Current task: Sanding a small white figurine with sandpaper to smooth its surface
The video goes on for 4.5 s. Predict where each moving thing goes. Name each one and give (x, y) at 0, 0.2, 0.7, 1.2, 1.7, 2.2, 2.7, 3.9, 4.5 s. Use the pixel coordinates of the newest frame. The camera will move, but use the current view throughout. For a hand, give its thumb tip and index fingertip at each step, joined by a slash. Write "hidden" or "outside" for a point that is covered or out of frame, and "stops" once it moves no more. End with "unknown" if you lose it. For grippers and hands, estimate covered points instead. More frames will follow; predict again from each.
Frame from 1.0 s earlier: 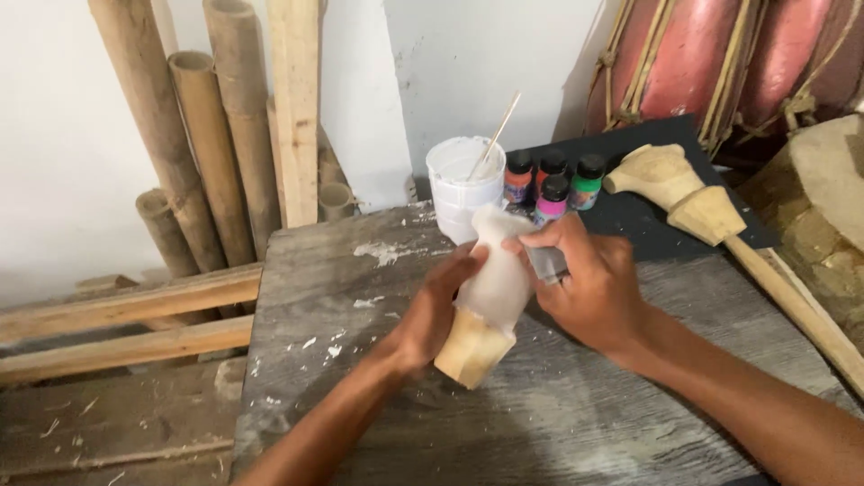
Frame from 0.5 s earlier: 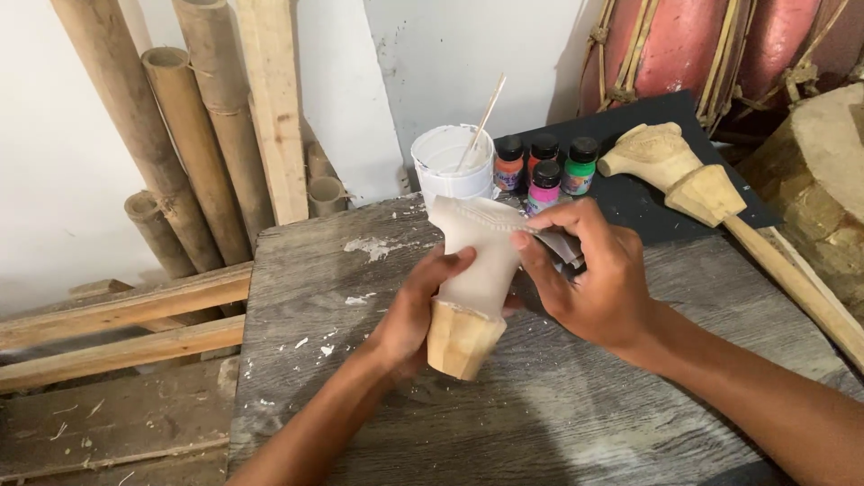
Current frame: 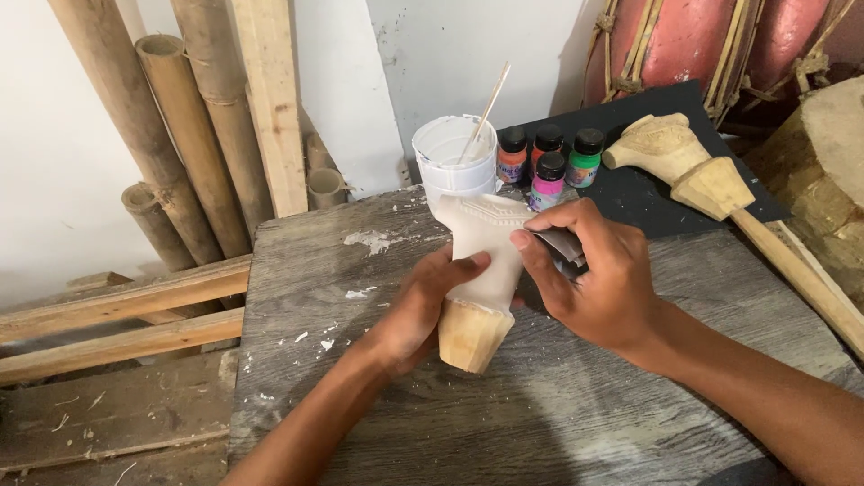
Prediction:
white-painted wooden torso figurine: (481, 277) (482, 277) (479, 277) (479, 279) (477, 286) (476, 286) (480, 288) (473, 244) (480, 253)
folded gray sandpaper: (562, 246) (559, 249) (555, 251) (559, 263) (555, 279) (560, 277) (537, 290) (546, 236) (547, 217)
left hand: (497, 251)/(510, 255) (513, 280)/(514, 264) (499, 260)/(508, 257) (477, 249)/(482, 254) (473, 265)/(475, 268) (468, 221)/(497, 253) (456, 219)/(477, 247) (502, 275)/(442, 182) (513, 279)/(455, 219)
right hand: (523, 231)/(534, 230) (521, 233)/(530, 233) (518, 237)/(523, 237) (531, 249)/(527, 249) (524, 262)/(520, 259) (541, 264)/(533, 261) (501, 270)/(517, 278) (522, 235)/(522, 219) (537, 236)/(522, 196)

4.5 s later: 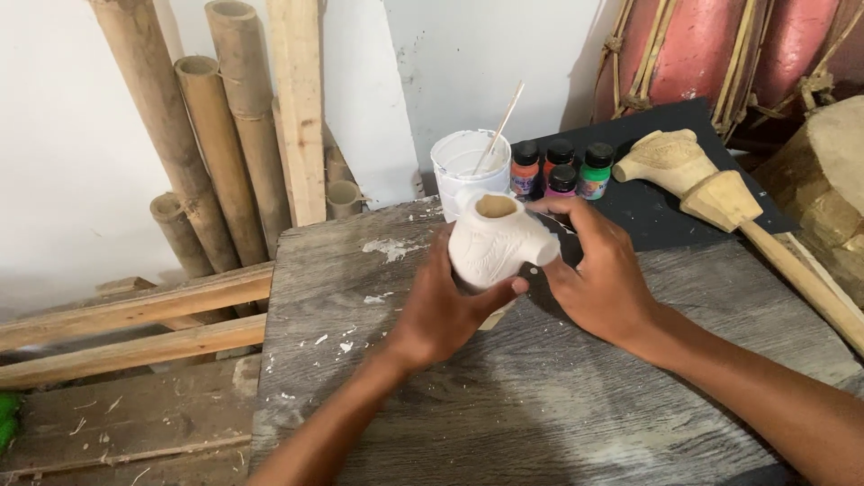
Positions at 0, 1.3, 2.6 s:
white-painted wooden torso figurine: (494, 257) (457, 230) (347, 206)
folded gray sandpaper: (559, 223) (600, 212) (539, 243)
left hand: (526, 280)/(471, 225) (482, 246)/(441, 206) (392, 196)/(296, 176)
right hand: (549, 241)/(535, 203) (609, 188)/(590, 194) (543, 229)/(537, 216)

